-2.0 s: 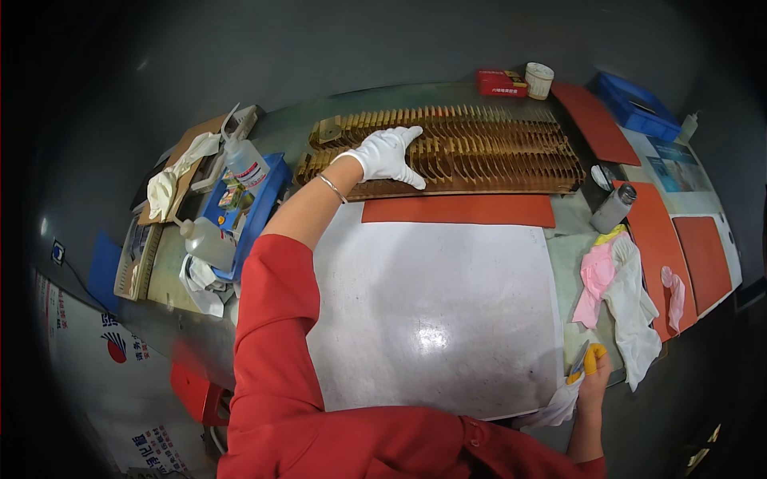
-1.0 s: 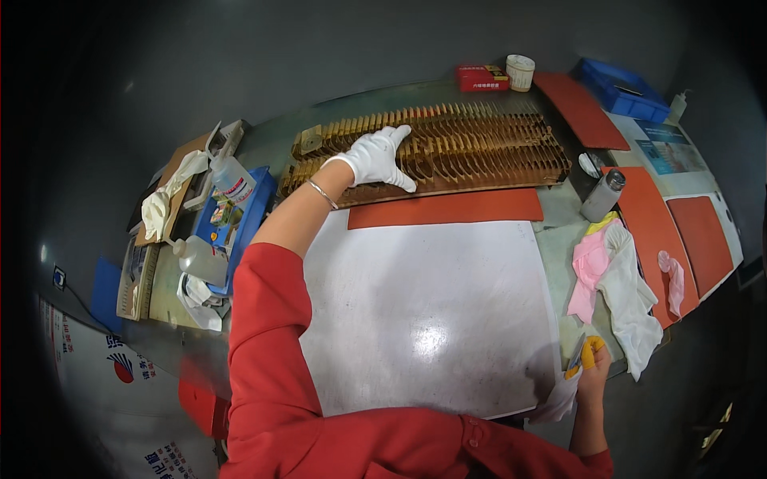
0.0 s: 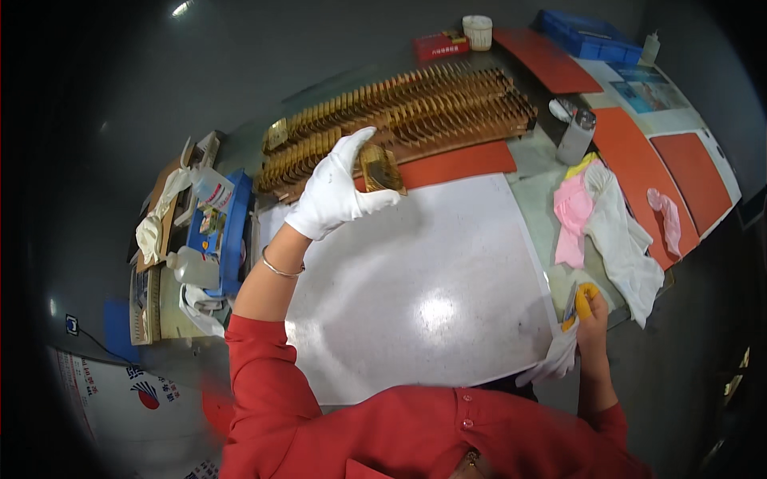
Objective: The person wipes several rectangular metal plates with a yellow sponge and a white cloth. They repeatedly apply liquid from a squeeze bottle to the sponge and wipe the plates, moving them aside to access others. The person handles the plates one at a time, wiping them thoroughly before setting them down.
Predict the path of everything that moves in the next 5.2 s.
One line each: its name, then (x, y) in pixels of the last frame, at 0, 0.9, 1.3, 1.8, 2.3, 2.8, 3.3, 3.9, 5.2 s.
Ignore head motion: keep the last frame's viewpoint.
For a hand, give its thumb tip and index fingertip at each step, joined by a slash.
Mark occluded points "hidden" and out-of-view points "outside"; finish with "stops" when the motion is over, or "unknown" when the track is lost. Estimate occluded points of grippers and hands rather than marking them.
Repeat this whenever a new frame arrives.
rectangular metal plate 1: (380, 170) (476, 285) stops
rectangular metal plate 2: (380, 170) (437, 302) (423, 298) stops
rectangular metal plate 3: (380, 170) (437, 301) (396, 309) (387, 312) stops
rectangular metal plate 4: (380, 170) (436, 300) (396, 308) (351, 321) stops
rectangular metal plate 5: (380, 170) (436, 300) (396, 308) (342, 323) (315, 337) stops
white cloth wiping pad: (561, 339) (564, 336) (570, 334) (578, 328) (589, 321) (586, 325) (584, 329) (578, 329) (569, 334)
left hand: (397, 201)/(371, 131) (426, 311)/(437, 249) (388, 327)/(397, 263) (345, 358)/(342, 286) (314, 332)/(320, 301) (297, 310)/(314, 297) (320, 301)/(329, 282) (366, 294)/(361, 267) (493, 252)/(468, 227)
right hand: (577, 292)/(573, 291) (581, 289)/(575, 283) (585, 285)/(579, 277) (595, 279)/(590, 272) (606, 274)/(600, 265) (602, 276)/(595, 269) (600, 278)/(593, 272) (597, 281)/(590, 271) (587, 286)/(580, 278)

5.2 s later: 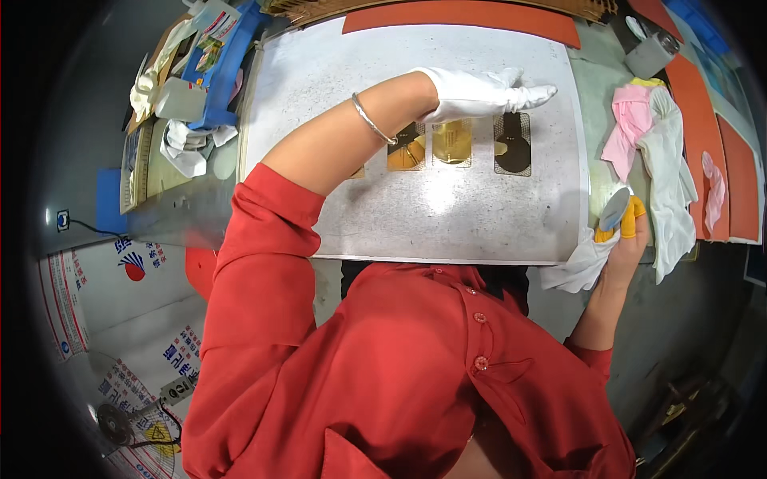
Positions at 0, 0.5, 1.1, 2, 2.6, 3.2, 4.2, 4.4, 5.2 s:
white cloth wiping pad: (592, 249) (590, 252) (419, 49) (202, 52) (226, 44) (645, 217) (592, 237) (564, 207) (543, 203)
left hand: (554, 100)/(518, 77) (608, 140)/(560, 100) (196, 136)/(159, 125) (204, 92)/(186, 94) (176, 108)/(143, 116) (648, 152)/(661, 156) (463, 148)/(463, 80) (490, 178)/(476, 106) (494, 163)/(494, 103)
right hand: (628, 205)/(622, 194) (629, 206)/(620, 194) outside (174, 27)/(172, 43) (201, 0)/(190, 25) (641, 165)/(650, 171) (583, 170)/(592, 161) (538, 130)/(545, 122) (518, 129)/(529, 128)

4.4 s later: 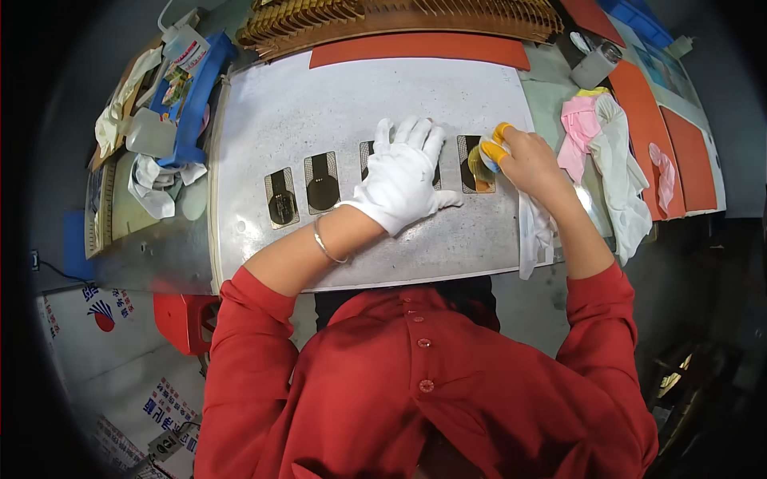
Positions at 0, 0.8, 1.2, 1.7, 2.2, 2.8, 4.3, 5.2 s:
white cloth wiping pad: (527, 216) (507, 215) (508, 224) (506, 245) (501, 242) (462, 211) (430, 205) (433, 255)
left hand: (457, 199)/(440, 133) (458, 185)/(454, 129) (465, 188)/(457, 133) (459, 206)/(456, 130) (405, 195)/(397, 122) (415, 188)/(400, 124) (373, 194)/(354, 133) (367, 215)/(366, 135)
right hand: (496, 149)/(501, 141) (477, 151)/(486, 148) (474, 165)/(487, 163) (471, 190)/(489, 189) (466, 185)/(483, 179) (427, 148)/(434, 144) (388, 146)/(397, 140) (386, 207)/(403, 203)

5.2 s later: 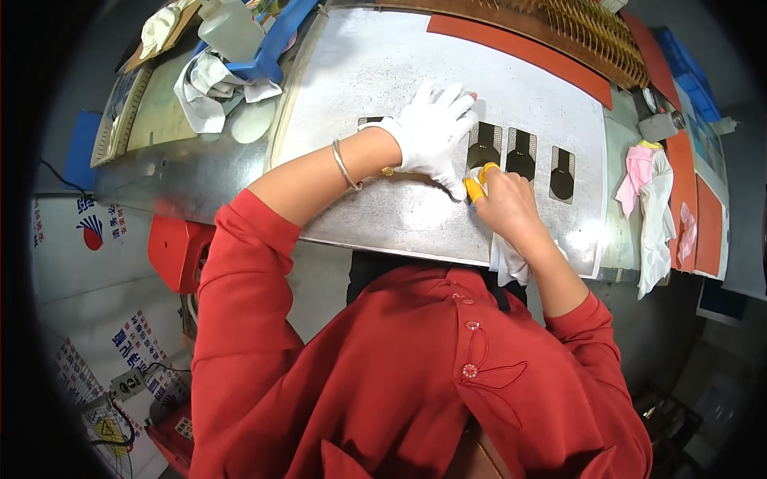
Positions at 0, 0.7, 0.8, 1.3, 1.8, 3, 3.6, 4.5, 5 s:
rectangular metal plate 1: (562, 175) (562, 175) (562, 175) (562, 175) (562, 175) (562, 175) (562, 175) (575, 186) (573, 183)
white cloth wiping pad: (503, 245) (467, 193) (465, 200) (463, 227) (464, 245) (423, 242) (598, 278) (600, 273) (601, 272)
left hand: (453, 190)/(473, 114) (413, 169)/(406, 103) (413, 169)/(407, 105) (411, 179)/(414, 112) (372, 174)/(366, 99) (349, 196)/(363, 113) (547, 198)/(569, 134) (566, 217)/(583, 159) (509, 191)/(540, 158)
right hand: (473, 188)/(487, 189) (431, 122)/(440, 121) (432, 130)/(441, 128) (426, 159)/(439, 157) (420, 188)/(436, 183) (367, 178)/(379, 180) (622, 231)/(616, 227) stops

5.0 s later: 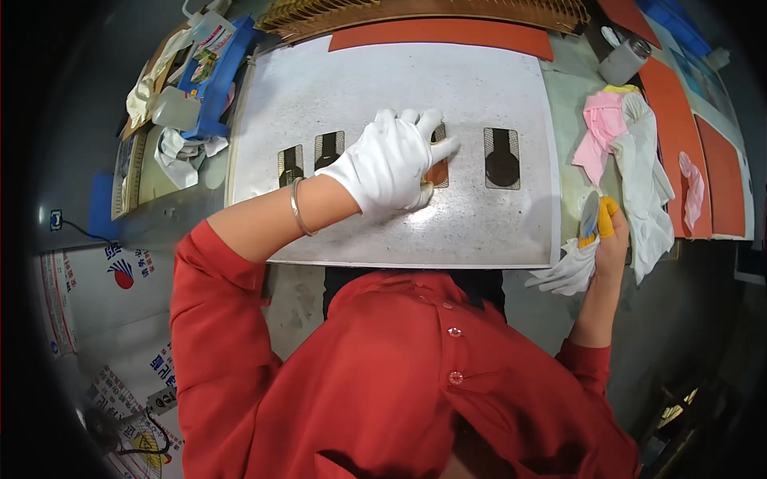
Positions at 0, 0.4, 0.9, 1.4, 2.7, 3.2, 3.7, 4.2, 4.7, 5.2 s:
rectangular metal plate 4: (330, 152) (330, 152) (330, 152) (330, 152) (334, 172) (329, 162) stops
white cloth wiping pad: (575, 257) (574, 257) (574, 258) (574, 261) (581, 258) (580, 258) (585, 258) (592, 257) (594, 257) (596, 224)
left hand: (421, 186)/(450, 141) (438, 185)/(443, 122) (381, 182)/(403, 122) (387, 191)/(397, 124) (333, 197)/(350, 140) (324, 196)/(321, 132) (292, 205)/(300, 162) (270, 197)/(259, 141) (260, 162)/(287, 130) (284, 161)/(297, 118)
right hand: (599, 208)/(592, 200) (594, 206)/(589, 198) (601, 208)/(595, 198) (604, 208)/(598, 199) (615, 206)/(608, 199) (614, 202)/(608, 194) (619, 206)/(612, 196) (623, 205)/(618, 195) (631, 204)/(626, 194) (575, 174)/(579, 164)

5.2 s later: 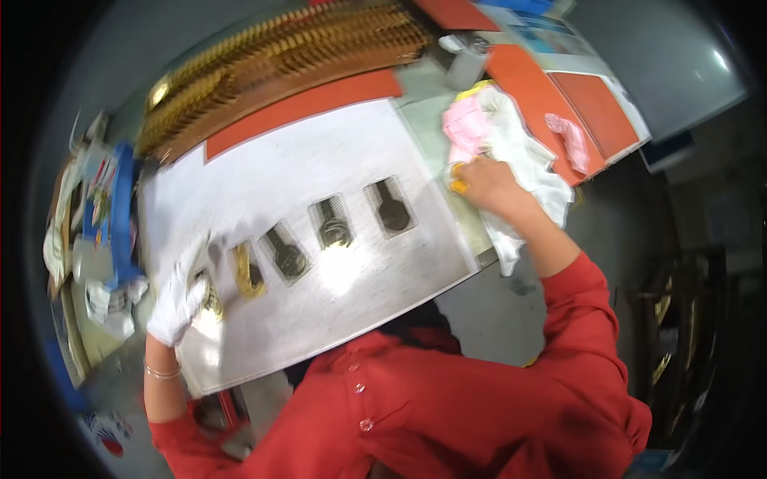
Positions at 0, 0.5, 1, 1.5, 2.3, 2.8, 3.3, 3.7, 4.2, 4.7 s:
white cloth wiping pad: (494, 222) (494, 202) stops
small pink cloth wiping pad: (570, 140) (565, 146) (551, 159) (500, 133) (525, 65) (225, 278) (210, 280) (214, 294) (229, 299) (222, 302)
left hand: (208, 285)/(203, 239) (267, 283)/(237, 209) (502, 151)/(472, 114) (484, 92)/(505, 120) (201, 300)/(161, 263) (214, 313)/(184, 267) (212, 304)/(189, 265) (200, 292)/(192, 267) (201, 294)/(193, 270) (202, 287)/(192, 264)
right hand: (459, 187)/(460, 177) (558, 130)/(559, 122) (551, 124)/(539, 121) (486, 130)/(487, 121) (503, 35)/(503, 28) (224, 278)/(224, 264) (209, 276)/(210, 266) (217, 293)/(215, 284) (232, 295)/(229, 286) (228, 304)/(227, 294)

